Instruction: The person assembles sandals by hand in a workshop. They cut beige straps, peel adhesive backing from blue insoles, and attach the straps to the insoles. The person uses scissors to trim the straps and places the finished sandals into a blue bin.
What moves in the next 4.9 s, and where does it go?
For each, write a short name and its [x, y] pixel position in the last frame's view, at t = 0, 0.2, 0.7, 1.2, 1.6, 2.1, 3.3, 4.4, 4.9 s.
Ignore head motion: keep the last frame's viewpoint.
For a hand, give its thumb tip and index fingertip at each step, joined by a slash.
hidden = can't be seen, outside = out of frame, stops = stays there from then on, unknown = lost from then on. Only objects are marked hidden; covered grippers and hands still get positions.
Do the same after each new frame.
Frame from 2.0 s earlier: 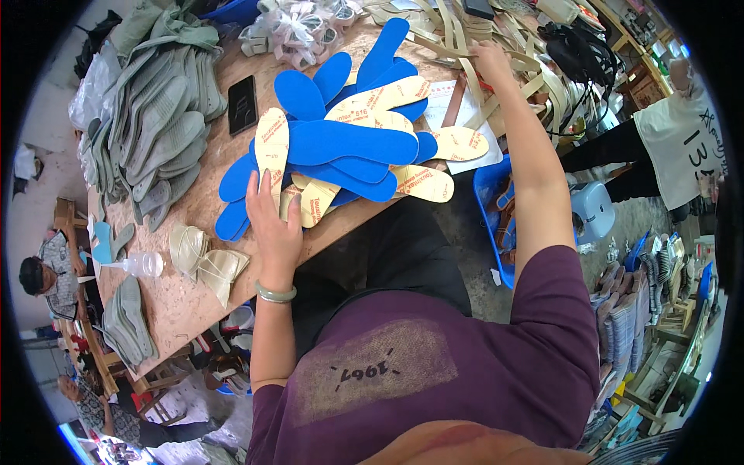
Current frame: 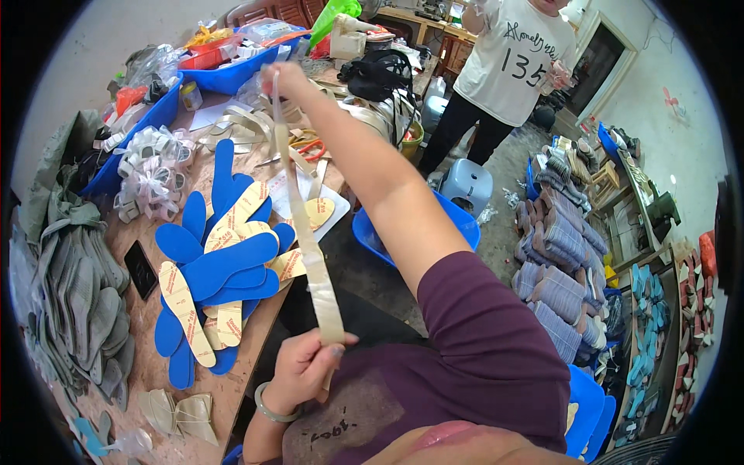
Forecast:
long beige strap with brown underside: hidden hidden hidden hidden hidden hidden [394, 150] [445, 134] [456, 158]
beige strap with clear film: [308, 244] [337, 257] [348, 274] [354, 255] [335, 197] hidden [317, 183] stops
orange-handled scissors: [312, 150] [312, 150] [312, 150] hidden hidden hidden [328, 163] [293, 117] [285, 128]
left hand: [338, 349]/[349, 341] [341, 370]/[350, 365] [358, 383]/[366, 374] [391, 374]/[403, 365] [357, 319]/[347, 285] [356, 320]/[350, 288] [360, 175]/[363, 166] [270, 102]/[273, 105] [301, 96]/[292, 88]
right hand: [268, 72]/[264, 79] [311, 38]/[305, 43] [360, 82]/[355, 75] [289, 161]/[287, 167] [271, 48]/[272, 49] [268, 52]/[261, 50] [404, 54]/[387, 56] [496, 138]/[492, 128] [511, 169]/[505, 154]

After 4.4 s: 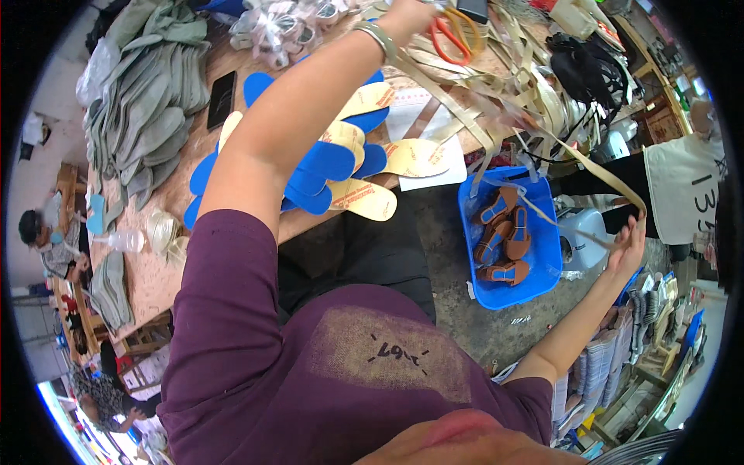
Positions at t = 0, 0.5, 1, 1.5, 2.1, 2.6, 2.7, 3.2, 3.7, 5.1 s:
long beige strap with brown underside: [599, 172] [590, 212] [666, 257] [589, 240] [586, 427] [645, 387] [636, 399] [454, 305] [522, 306] [507, 286]
orange-handled scissors: [453, 35] [438, 42] [422, 50] stops
clear plastic backing strip: hidden hidden [603, 188] [452, 60] outside [516, 389] [497, 377] [447, 249] [434, 221] [473, 279]
left hand: [436, 5]/[439, 9] [475, 19]/[468, 5] [528, 139]/[534, 133] [416, 23]/[417, 22] outside [498, 412]/[503, 419] [493, 379]/[499, 387] [380, 212]/[405, 190] [450, 309]/[474, 288] [473, 258]/[483, 259]
right hand: [636, 226]/[640, 212] [622, 279]/[631, 259] unknown

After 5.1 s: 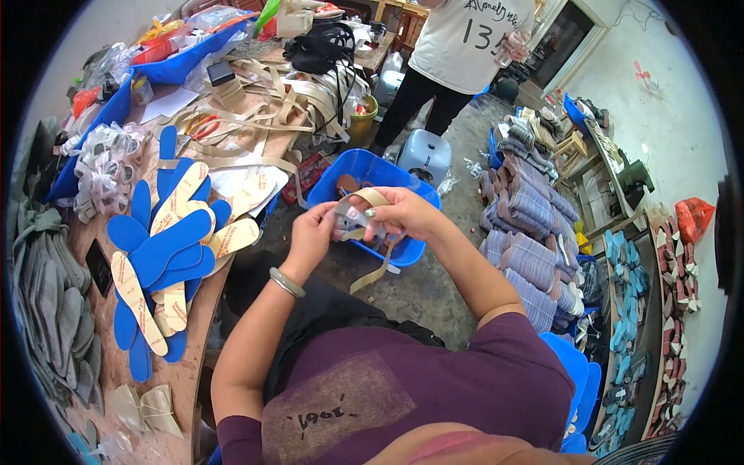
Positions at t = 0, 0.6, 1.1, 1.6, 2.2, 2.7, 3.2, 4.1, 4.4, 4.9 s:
long beige strap with brown underside: [371, 198] [443, 132] [440, 135] [400, 138] [311, 262] [422, 198] [346, 236] [304, 306] [222, 390] [246, 448]
clear plastic backing strip: [346, 219] [365, 234] [314, 224] [295, 253] [257, 313] [270, 250] hidden hidden hidden hidden
left hand: [334, 210]/[343, 205] [335, 263]/[334, 263] [257, 236]/[256, 230] [202, 314]/[196, 313] [314, 337]/[326, 291] [329, 258]/[322, 237] [323, 283]/[288, 241] [255, 393]/[253, 391] outside outside
right hand: [376, 214]/[356, 198] [464, 110]/[458, 93] [455, 117]/[450, 100] [422, 123]/[415, 102] [353, 291]/[309, 284] [512, 150]/[524, 105] [388, 251]/[353, 235] [550, 18]/[534, 11] [369, 203]/[368, 204] [239, 398]/[237, 401]

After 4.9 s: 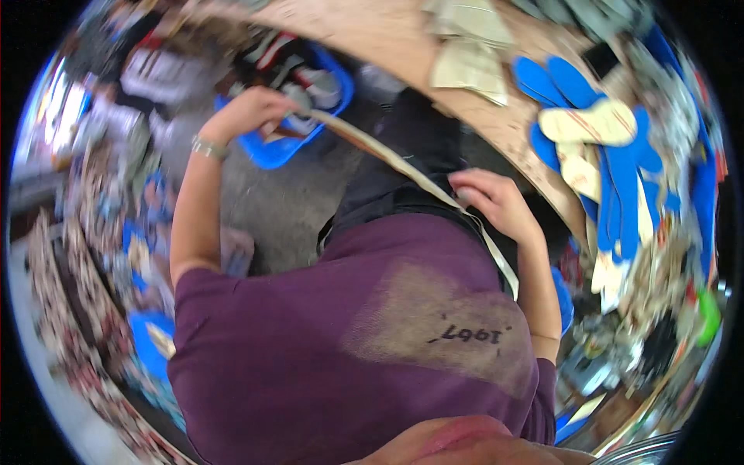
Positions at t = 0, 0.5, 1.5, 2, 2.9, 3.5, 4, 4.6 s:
long beige strap with brown underside: [384, 155] [351, 158] [316, 205] [358, 190] [377, 158] [407, 178] [494, 221] [474, 269]
left hand: [284, 112]/[294, 111] [270, 148]/[285, 133] [112, 200]/[128, 199] [368, 172]/[385, 152] [416, 195]/[413, 185] [348, 201]/[351, 195] [331, 138]/[333, 135] [437, 169]/[454, 129]
right hand: [463, 193]/[456, 182] [334, 145]/[317, 147] [373, 68]/[365, 71] [372, 173]/[374, 161] [432, 170]/[426, 155] [487, 216]/[478, 209] [585, 295]/[589, 283] [617, 376]/[642, 359]

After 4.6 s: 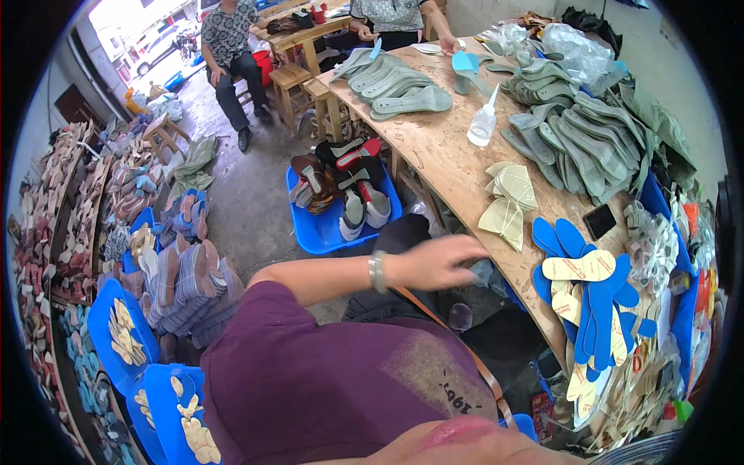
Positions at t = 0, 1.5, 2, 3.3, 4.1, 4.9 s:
long beige strap with brown underside: [477, 360] [490, 250] [471, 285] [411, 224] [494, 303] [517, 329]
left hand: [470, 279]/[488, 254] [424, 56]/[445, 61] [468, 141]/[475, 133] [372, 93]/[375, 107] [502, 271]/[479, 265] [499, 162]/[489, 176]
right hand: [597, 436]/[618, 419] [579, 426]/[583, 418] [578, 430]/[583, 421] [478, 315]/[480, 298] [491, 325]/[482, 325] [513, 371]/[506, 367]

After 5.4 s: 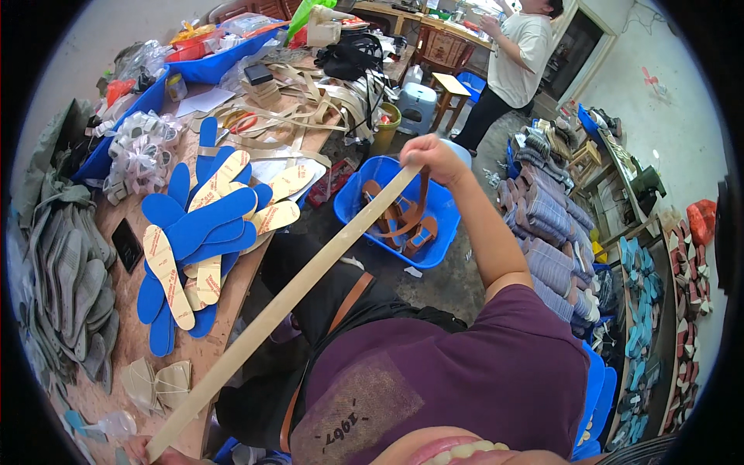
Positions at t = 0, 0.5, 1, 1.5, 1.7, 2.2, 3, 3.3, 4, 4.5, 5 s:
long beige strap with brown underside: [296, 291] [296, 333] [300, 298] [275, 335] [275, 335] [284, 326] [278, 335] [273, 342] [271, 296] [275, 306] [297, 349]
left hand: [127, 464]/outside [218, 398]/[199, 373] [301, 333]/[310, 330] [277, 347]/[283, 342] [281, 343]/[290, 345] [292, 340]/[288, 321] [277, 345]/[284, 345] [267, 344]/[276, 348] [262, 313]/[266, 302] [269, 311]/[270, 304] [269, 308]/[276, 305]
right hand: [402, 162]/[398, 165] [330, 250]/[306, 248] [308, 261]/[290, 267] [280, 333]/[266, 334] [277, 335]/[264, 337] [284, 320]/[276, 321] [273, 328]/[264, 329] [273, 333]/[267, 334] [289, 265]/[273, 263] [273, 287]/[255, 282] [284, 315]/[259, 305]

